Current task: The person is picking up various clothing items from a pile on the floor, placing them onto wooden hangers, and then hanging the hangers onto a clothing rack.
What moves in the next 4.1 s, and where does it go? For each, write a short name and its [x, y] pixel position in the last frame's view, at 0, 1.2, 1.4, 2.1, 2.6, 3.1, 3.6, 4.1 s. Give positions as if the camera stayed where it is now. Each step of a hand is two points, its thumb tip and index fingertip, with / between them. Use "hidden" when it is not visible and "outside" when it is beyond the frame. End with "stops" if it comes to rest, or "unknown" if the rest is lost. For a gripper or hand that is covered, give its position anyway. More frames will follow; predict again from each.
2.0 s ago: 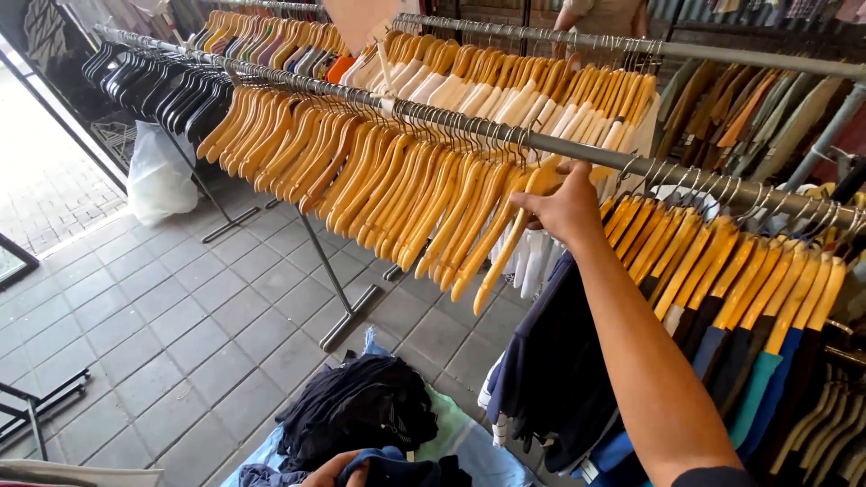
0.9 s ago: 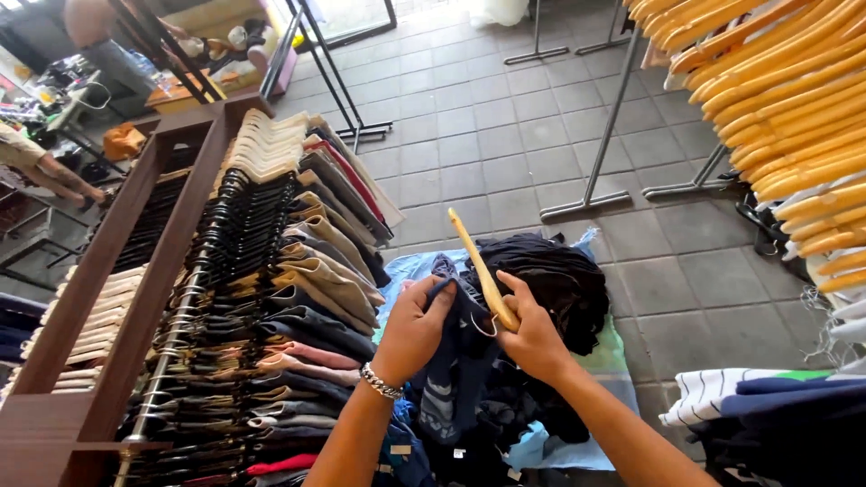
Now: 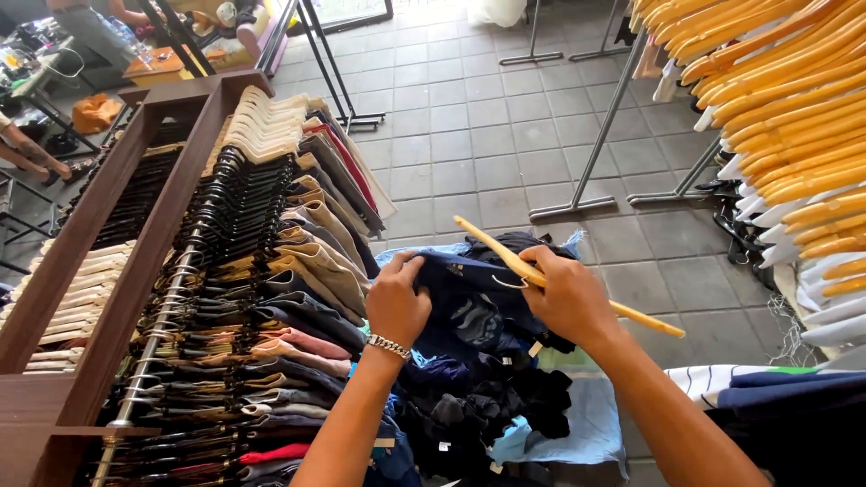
navy graphic T-shirt: [471, 318] [481, 333] [484, 333] [508, 329] [551, 326] [522, 346] [527, 276] [524, 250]
wooden hanger: [548, 281] [651, 200] [580, 212] [562, 300] [546, 258] [451, 282] [439, 196] [530, 158]
left hand: [419, 287]/[424, 259] [456, 318]/[481, 227] [455, 308]/[483, 221] [412, 276]/[443, 252] [509, 273]/[496, 260] [457, 282]/[449, 264] [425, 226]/[407, 224] [495, 192]/[475, 179]
right hand: [529, 287]/[521, 260] [673, 194]/[641, 189] [591, 217]/[567, 211] [567, 313]/[559, 303] [552, 280]/[553, 244] [565, 330]/[536, 316] [637, 218]/[632, 219] [588, 216]/[605, 210]

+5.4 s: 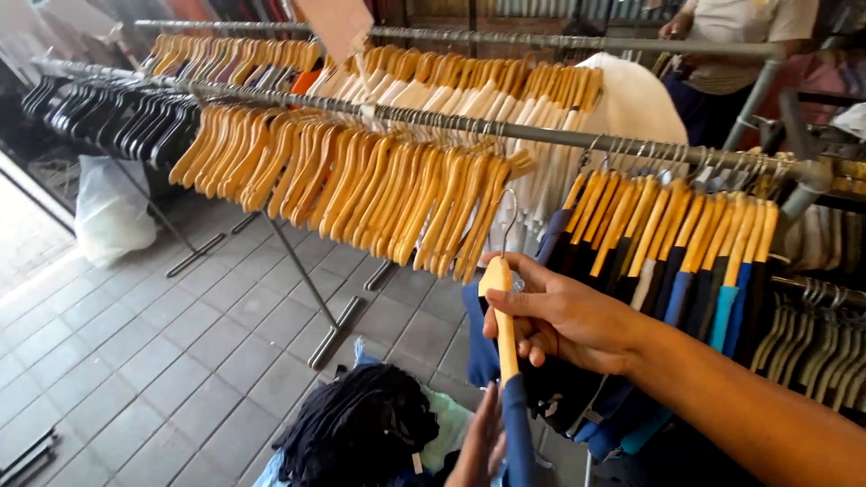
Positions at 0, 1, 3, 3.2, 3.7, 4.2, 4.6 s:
navy graphic T-shirt: [503, 392] [474, 331] [504, 324] stops
wooden hanger: [498, 291] [538, 183] hidden hidden hidden hidden hidden
left hand: [487, 409]/[488, 380] [436, 408]/[432, 386] outside outside outside outside outside
right hand: [488, 297]/[475, 265] [529, 165]/[549, 161] unknown

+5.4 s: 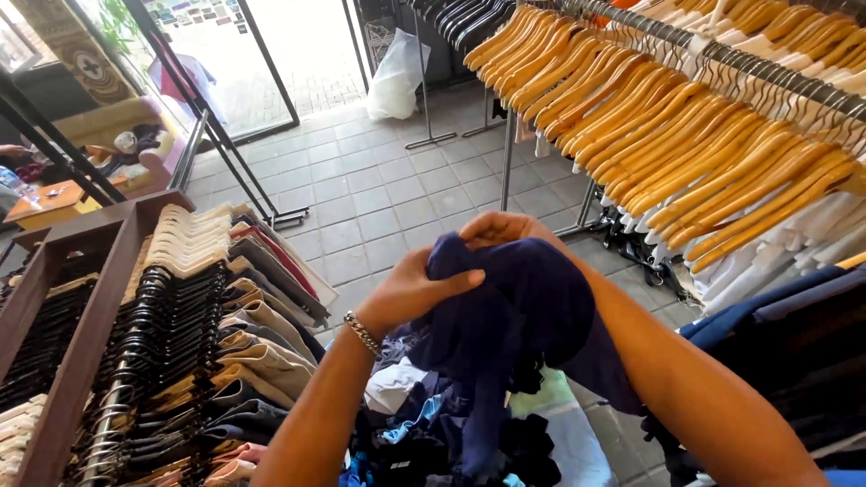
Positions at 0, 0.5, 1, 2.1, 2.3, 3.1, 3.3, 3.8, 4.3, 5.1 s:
plain dark indigo top: [507, 325] [452, 367] [463, 318] [514, 350] [589, 347] [559, 364] [531, 361] [442, 359] [402, 422] [413, 422]
wooden hanger: [785, 210] [785, 210] [785, 210] [785, 210] [785, 210] outside outside [668, 250] [446, 336] [439, 363]
left hand: [483, 277]/[467, 255] [426, 238]/[420, 255] [383, 265]/[374, 254] [461, 303]/[459, 319] [543, 297]/[553, 311] [565, 313]/[550, 338] [529, 294]/[515, 312] [437, 311]/[445, 322] [347, 326]/[363, 360] [312, 376]/[307, 403]
right hand: [488, 269]/[474, 240] [505, 316]/[501, 310] [498, 234]/[503, 230] [626, 314]/[609, 320] [772, 195]/[788, 195] [795, 202]/[857, 197] [719, 282]/[804, 260] [620, 269]/[614, 258] [445, 347]/[428, 328] [471, 365]/[460, 367]

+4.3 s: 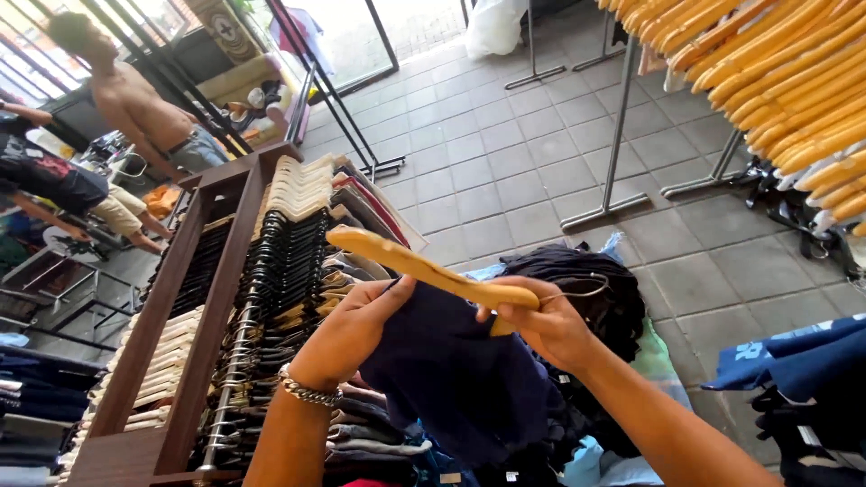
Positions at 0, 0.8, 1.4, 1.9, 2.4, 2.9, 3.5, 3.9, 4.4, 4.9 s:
plain dark indigo top: [453, 372] [477, 370] [513, 369] [449, 376] [423, 360] [438, 340] [513, 353] [519, 354] [712, 465] [750, 409]
wooden hanger: [501, 298] [507, 321] [471, 314] [443, 363] [396, 294] [366, 268] [429, 252] [480, 241] [793, 312] outside
left hand: [407, 277]/[420, 311] [380, 317]/[377, 339] [478, 325]/[474, 318] [447, 359]/[432, 338] [390, 300]/[377, 295] [370, 262]/[368, 272] [432, 278]/[407, 269] [479, 247]/[461, 240] [703, 328]/[693, 252] [679, 415]/[697, 386]
right hand: [503, 307]/[488, 286] [534, 326]/[523, 326] [482, 324]/[479, 317] [506, 365]/[490, 328] [526, 266]/[540, 279] [488, 258]/[514, 224] [570, 310]/[622, 317] [651, 368]/[678, 348] [738, 334]/[774, 256] outside

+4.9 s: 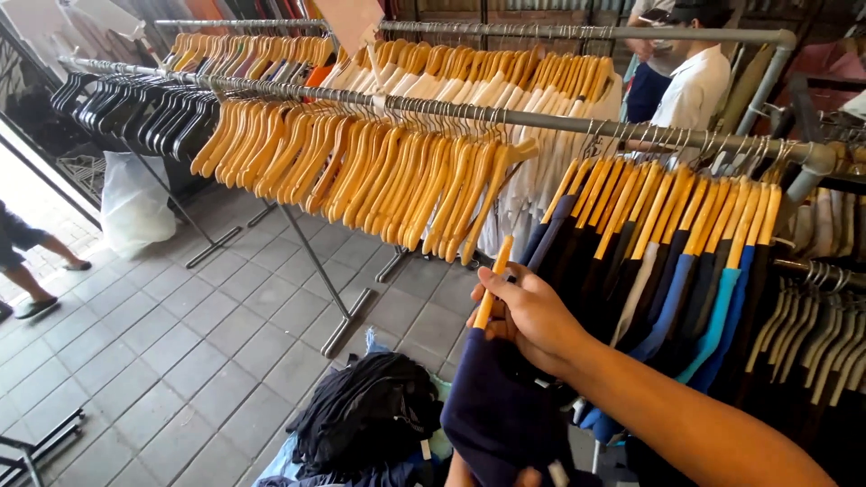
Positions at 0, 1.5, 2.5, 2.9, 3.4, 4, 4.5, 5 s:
plain dark indigo top: [503, 413] [498, 320] [537, 324] stops
wooden hanger: [495, 281] [535, 188] hidden hidden hidden hidden hidden hidden
black top with white label: hidden hidden outside outside outside outside outside [324, 479]
left hand: [484, 455]/[478, 419] [454, 367]/[458, 363] outside outside outside outside outside [219, 454]/[215, 463]
right hand: [481, 270]/[486, 278] [538, 154]/[532, 111] [442, 421]/[440, 425] outside outside outside [336, 460]/[302, 467] [306, 356]/[320, 369]

